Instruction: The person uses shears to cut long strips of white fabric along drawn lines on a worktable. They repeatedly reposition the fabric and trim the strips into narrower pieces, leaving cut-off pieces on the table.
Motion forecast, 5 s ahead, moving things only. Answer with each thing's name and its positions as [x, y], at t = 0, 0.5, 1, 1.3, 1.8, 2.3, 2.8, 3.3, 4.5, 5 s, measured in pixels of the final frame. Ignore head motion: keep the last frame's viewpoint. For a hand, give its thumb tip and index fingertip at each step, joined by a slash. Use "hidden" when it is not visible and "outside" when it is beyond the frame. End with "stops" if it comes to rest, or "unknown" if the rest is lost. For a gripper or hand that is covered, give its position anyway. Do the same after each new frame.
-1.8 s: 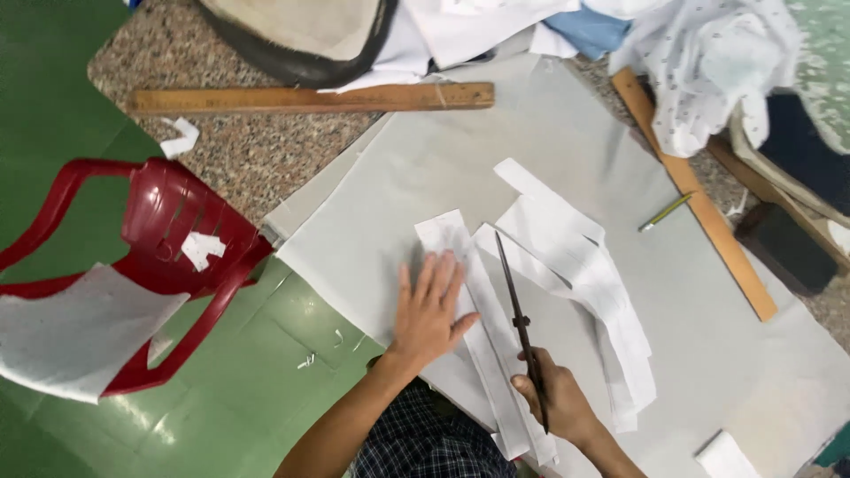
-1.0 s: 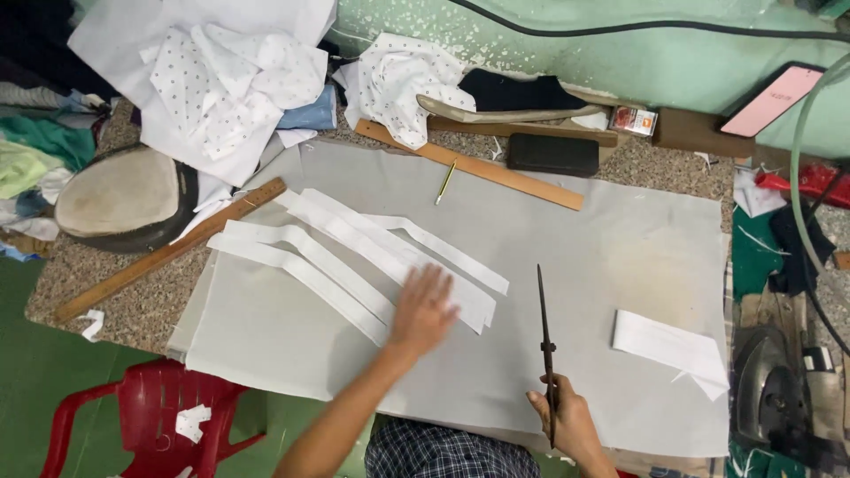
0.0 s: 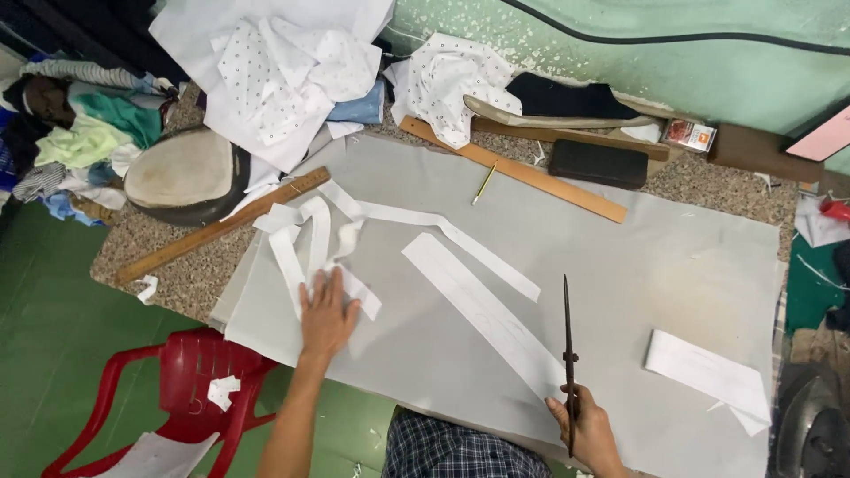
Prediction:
large black shears: [570, 357] [556, 367] [594, 399] [607, 446] [573, 441] [572, 455] [572, 453] [577, 453] [551, 423] [547, 422]
long white fabric strip: [288, 266] [257, 334] stops
long white fabric strip: [319, 232] [274, 278] stops
long white fabric strip: [345, 252] [319, 277] stops
white fabric strip with pencil lines: [489, 319] [490, 321] [415, 293] [420, 299] [433, 312] [447, 325] [452, 331] [454, 330] [441, 324] [444, 321]
left hand: [357, 300]/[336, 269] [453, 314]/[449, 277] [502, 369]/[483, 331] [529, 437]/[524, 418] [514, 416]/[518, 407] [519, 411]/[529, 420] [519, 412]/[531, 423] [519, 412]/[529, 418] [477, 377]/[456, 360] [472, 362]/[449, 337]
right hand: [550, 403]/[560, 394] [535, 414]/[547, 405] [603, 451]/[611, 446] outside outside outside outside outside [571, 469]/[566, 461] [565, 466]/[571, 471]

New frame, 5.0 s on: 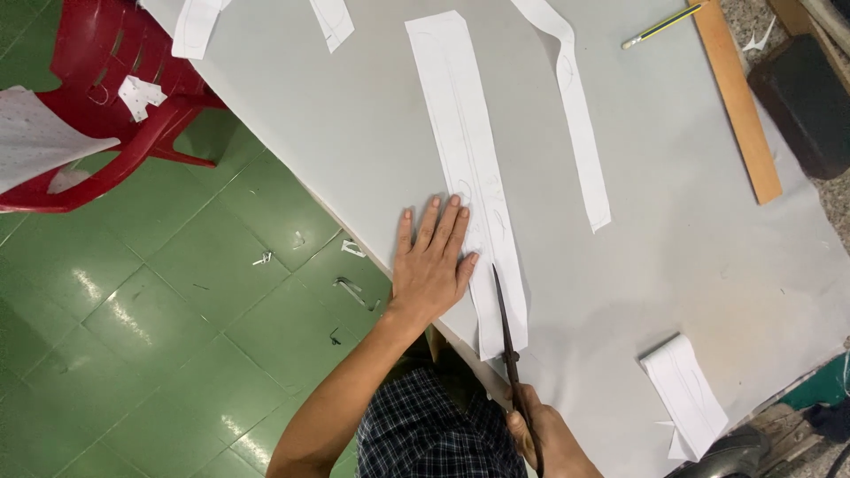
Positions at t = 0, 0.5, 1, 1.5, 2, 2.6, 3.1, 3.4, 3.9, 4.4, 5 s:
large black shears: [510, 356] [514, 355] [503, 315] [505, 301] [499, 282] [501, 273] [488, 235] [491, 236] [481, 209] [478, 195] [473, 161]
white fabric strip with pencil lines: [471, 183] [472, 181] [469, 180] [470, 178] [474, 177] [471, 173] [467, 166] [465, 162] [464, 159] [462, 149] hidden
left hand: [477, 253]/[467, 206] [474, 250]/[466, 206] [474, 252]/[465, 207] [474, 252]/[465, 206] [457, 167]/[442, 114] [456, 163]/[442, 111] [454, 162]/[443, 113] [452, 158]/[442, 111] [432, 84]/[427, 36] [433, 82]/[427, 34] unknown
right hand: [507, 410]/[501, 408] [515, 410]/[504, 400] [499, 368]/[497, 362] [503, 352]/[498, 349] [496, 332]/[492, 329] [500, 320]/[493, 325] [482, 283]/[481, 287] [482, 282]/[485, 292] [476, 254]/[475, 263] [472, 237]/[474, 249] [466, 202]/[471, 220]

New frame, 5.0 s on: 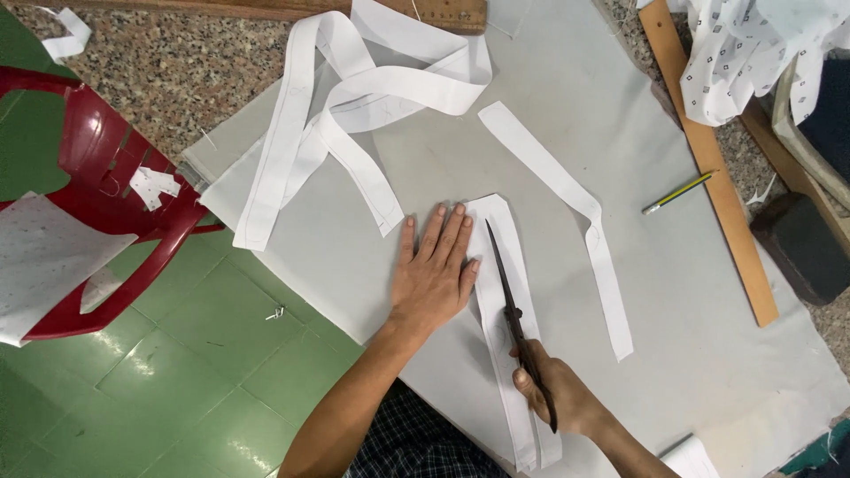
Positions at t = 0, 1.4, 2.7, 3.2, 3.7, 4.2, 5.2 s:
large black shears: [513, 313] [617, 389] [570, 398] [594, 388] outside outside outside
white fabric strip with pencil lines: hidden [538, 363] [393, 147] [415, 214] [466, 328] [465, 332] [463, 336]
white fabric strip with pencil lines: hidden [494, 339] [424, 77] [423, 115] stops
right hand: [515, 370]/[512, 363] [584, 436]/[588, 422] [514, 426]/[523, 416] [541, 435]/[553, 412] outside outside outside

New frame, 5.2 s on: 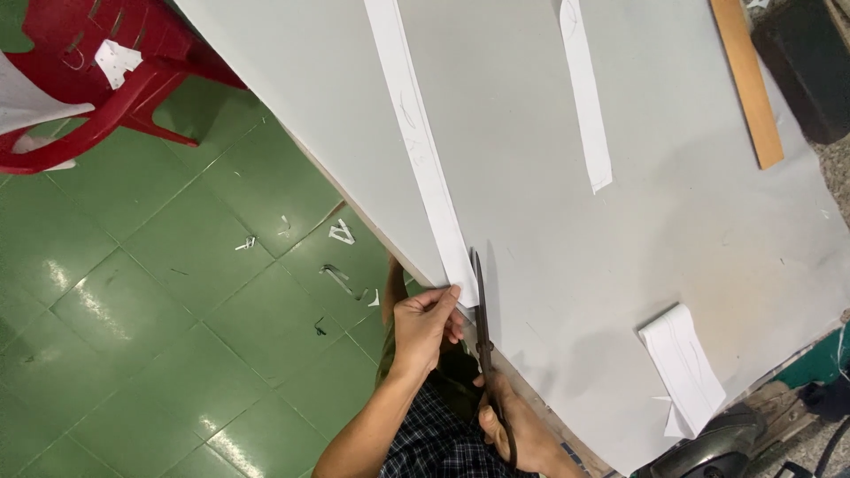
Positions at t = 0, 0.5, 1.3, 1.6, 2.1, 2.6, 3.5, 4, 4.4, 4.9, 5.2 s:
large black shears: [485, 348] [489, 349] [499, 346] [503, 344] [491, 334] [491, 333] [478, 299] [475, 287] [467, 283] [465, 279] [461, 256]
left hand: [457, 289]/[462, 294] [457, 289]/[462, 297] [459, 289]/[463, 300] [458, 291]/[464, 302] [438, 240]/[424, 205] [444, 236]/[431, 187] [436, 230]/[431, 186] [435, 231]/[431, 189] [422, 172]/[412, 119] [423, 169]/[414, 119] [418, 165]/[412, 116]
right hand: [481, 407]/[471, 384] [490, 406]/[482, 381] [497, 402]/[494, 381] [510, 404]/[502, 390] [495, 391]/[488, 377] [486, 387]/[482, 382] [470, 354]/[475, 346] [468, 339]/[471, 339] [462, 335]/[459, 340] [457, 325]/[460, 342] [451, 306]/[456, 311]

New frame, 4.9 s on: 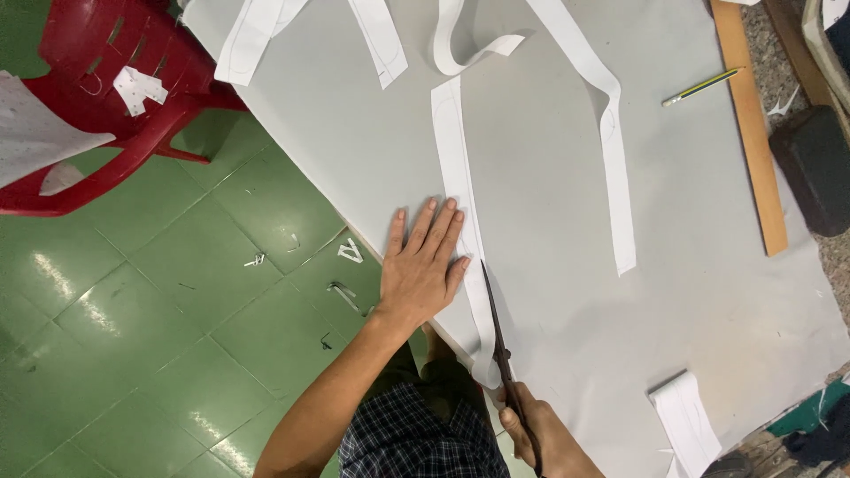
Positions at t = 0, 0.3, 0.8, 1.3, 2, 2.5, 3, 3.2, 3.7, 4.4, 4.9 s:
large black shears: [502, 356] [496, 329] [493, 321] [485, 300] [485, 321] [482, 312] [476, 281] [475, 281] [478, 276] [471, 239] [478, 242]
left hand: [470, 258]/[463, 210] [466, 255]/[462, 209] [464, 255]/[461, 210] [457, 247]/[443, 200] [459, 206]/[458, 153] [459, 204]/[458, 151] [454, 200]/[456, 151] [454, 199]/[457, 150] [452, 184]/[450, 133] stops
right hand: [499, 408]/[496, 413] [491, 385]/[489, 378] [485, 372]/[483, 374] [478, 355]/[481, 361] [480, 372]/[471, 382] [471, 358]/[464, 373] [460, 332]/[462, 333] [462, 330]/[464, 332] [466, 324]/[460, 325] [455, 286]/[459, 295] [466, 287]/[469, 293]

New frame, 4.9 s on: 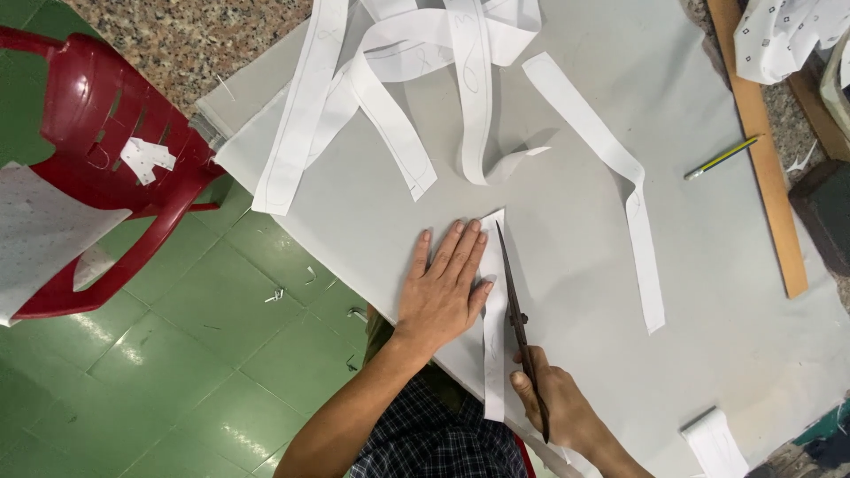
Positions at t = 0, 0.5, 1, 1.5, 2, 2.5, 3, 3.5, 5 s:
large black shears: [518, 320] [527, 315] [604, 349] [679, 424] [690, 417] [650, 393] [686, 448] [659, 447] outside
white fabric strip with pencil lines: [494, 316] [495, 317] [496, 337] [710, 112] [702, 162] stops
white fabric strip with pencil lines: [474, 80] [474, 80] [474, 80] [474, 80] [474, 80] [484, 47] [541, 404] [527, 332] [512, 339]
thin white fabric sliver: hidden [520, 361] [520, 361] [520, 361] [174, 260] [264, 202] stops
left hand: [493, 284]/[486, 232] [496, 288]/[484, 232] [512, 278]/[522, 276] [691, 298]/[731, 253] [245, 309]/[223, 320] [500, 177]/[511, 184] [574, 461]/[566, 446] [438, 175]/[432, 166] [539, 429]/[545, 436]
right hand: [514, 373]/[513, 367] [535, 373]/[528, 366] [583, 400]/[576, 395] [646, 454]/[628, 444] [652, 433]/[630, 434] [589, 426]/[597, 409] [623, 436]/[645, 432] [604, 435]/[604, 431] outside

